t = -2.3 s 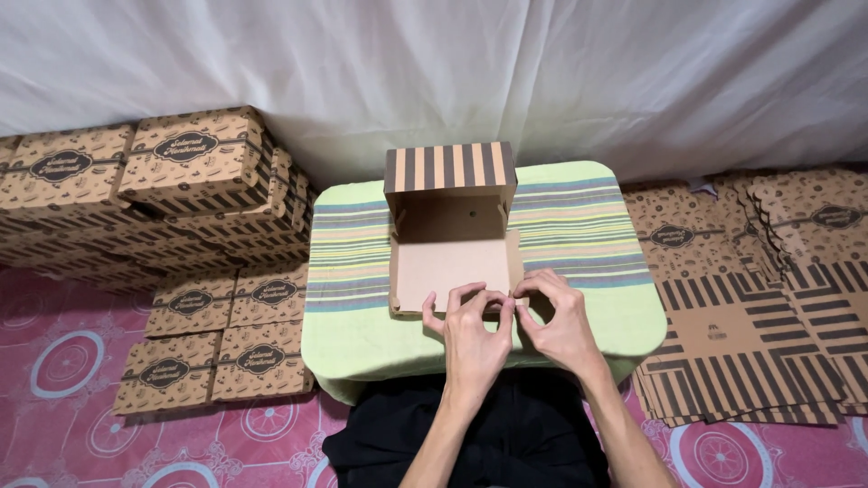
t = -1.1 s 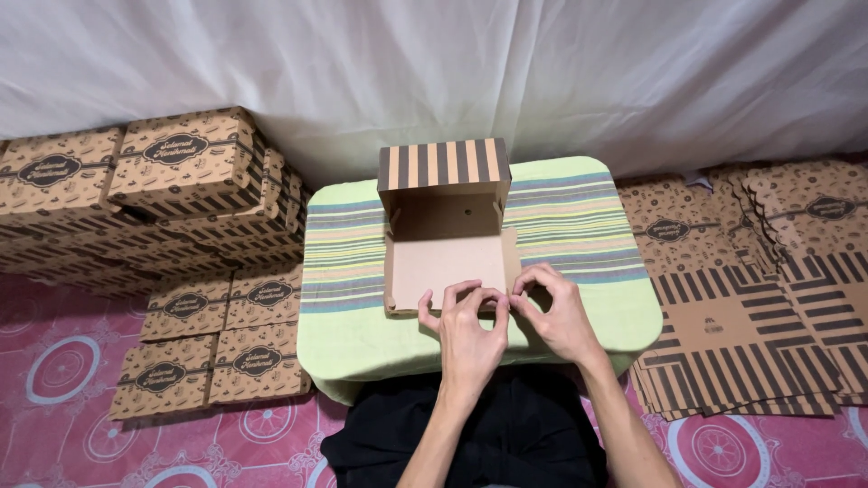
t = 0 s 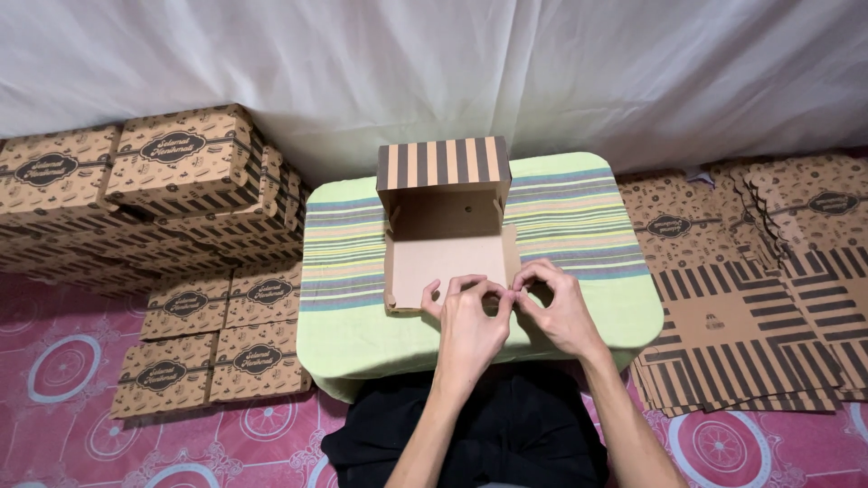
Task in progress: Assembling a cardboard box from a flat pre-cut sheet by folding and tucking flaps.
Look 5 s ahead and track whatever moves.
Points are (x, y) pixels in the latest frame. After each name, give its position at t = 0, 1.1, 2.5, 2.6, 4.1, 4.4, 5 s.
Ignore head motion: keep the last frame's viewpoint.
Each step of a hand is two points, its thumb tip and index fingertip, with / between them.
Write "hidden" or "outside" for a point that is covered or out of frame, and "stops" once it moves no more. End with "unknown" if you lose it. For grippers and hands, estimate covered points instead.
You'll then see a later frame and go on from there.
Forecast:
left hand: (508, 292)/(507, 302) (505, 301)/(504, 300) (508, 310)/(501, 294) (507, 305)/(500, 290) (501, 304)/(509, 267) (501, 304)/(507, 267) (497, 298)/(508, 275)

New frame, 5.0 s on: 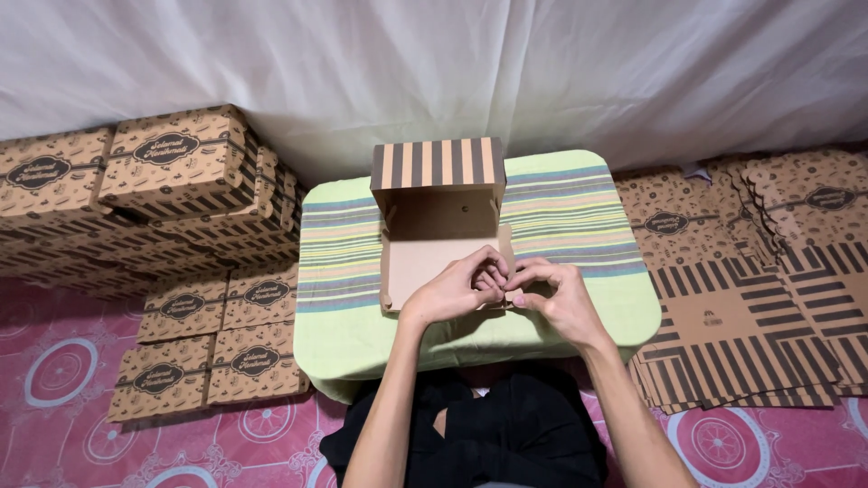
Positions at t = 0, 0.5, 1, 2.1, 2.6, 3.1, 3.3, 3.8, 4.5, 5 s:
brown printed cardboard box: (441, 228) (440, 228) (441, 227) (444, 229) (445, 232) (444, 232) (443, 232) (444, 236) (472, 209) (478, 201)
left hand: (494, 297)/(504, 274) (493, 299)/(504, 273) (502, 300)/(505, 263) (496, 300)/(506, 268) (496, 301)/(502, 262) (501, 303)/(501, 269) (496, 303)/(499, 271) (387, 313)/(393, 251) (489, 307)/(502, 297) (374, 251)/(355, 219)
right hand: (510, 304)/(504, 292) (507, 306)/(505, 296) (508, 307)/(509, 295) (507, 309)/(503, 292) (500, 301)/(502, 295) (510, 305)/(506, 295) (509, 299)/(506, 298) (502, 291)/(511, 311) (515, 331)/(514, 280) (567, 174)/(590, 123)

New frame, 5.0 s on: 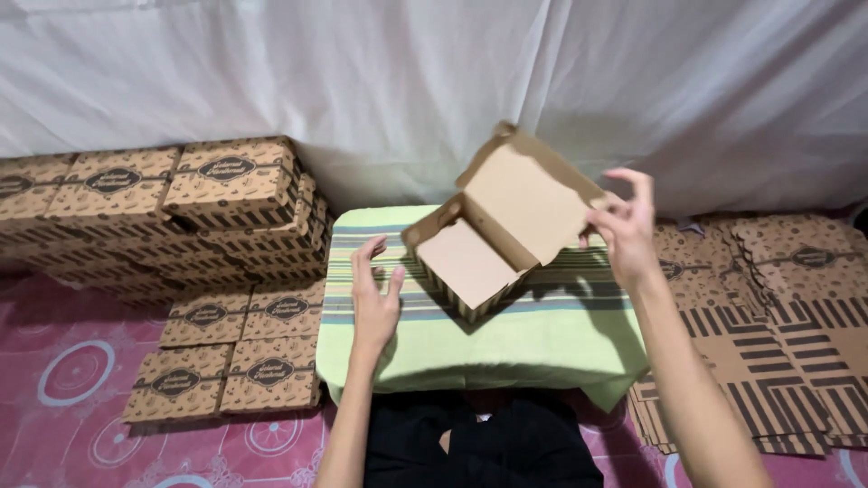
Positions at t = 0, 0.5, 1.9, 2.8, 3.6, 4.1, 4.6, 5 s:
brown printed cardboard box: (499, 230) (481, 248) (482, 260) (480, 259) (475, 254) (473, 252) (475, 252) (494, 254)
left hand: (403, 267)/(389, 237) (440, 289)/(414, 245) (433, 295)/(427, 260) (431, 288)/(421, 267) (490, 265)/(471, 242) (492, 214)/(486, 208) (444, 216)/(443, 198) (471, 245)/(430, 196)
right hand: (582, 212)/(605, 169) (547, 227)/(530, 185) (525, 310)/(526, 263) (521, 315)/(529, 266) (513, 244)/(526, 204) (517, 246)/(527, 206) (518, 249)/(526, 207) (538, 251)/(537, 195)

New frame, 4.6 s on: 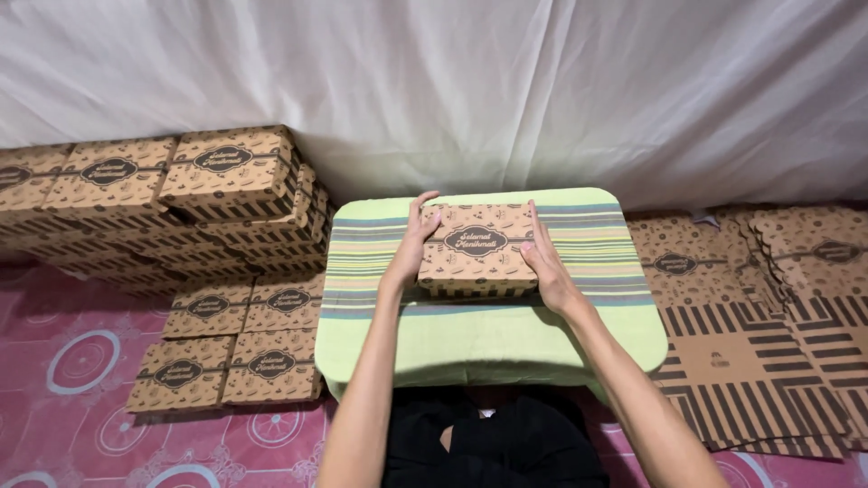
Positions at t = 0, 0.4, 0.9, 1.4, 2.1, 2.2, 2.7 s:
brown printed cardboard box: (477, 249) (496, 252) (513, 254) (468, 260) (261, 298) (269, 295) (269, 295)
left hand: (444, 213)/(444, 194) (472, 243)/(431, 192) (497, 271)/(437, 218) (433, 283)/(405, 262) (210, 313)/(213, 315) (229, 305)/(229, 307) (270, 309)/(241, 295)
right hand: (521, 246)/(529, 203) (541, 249)/(541, 191) (565, 255)/(556, 202) (560, 242)/(532, 211) (539, 253)/(522, 230) stops

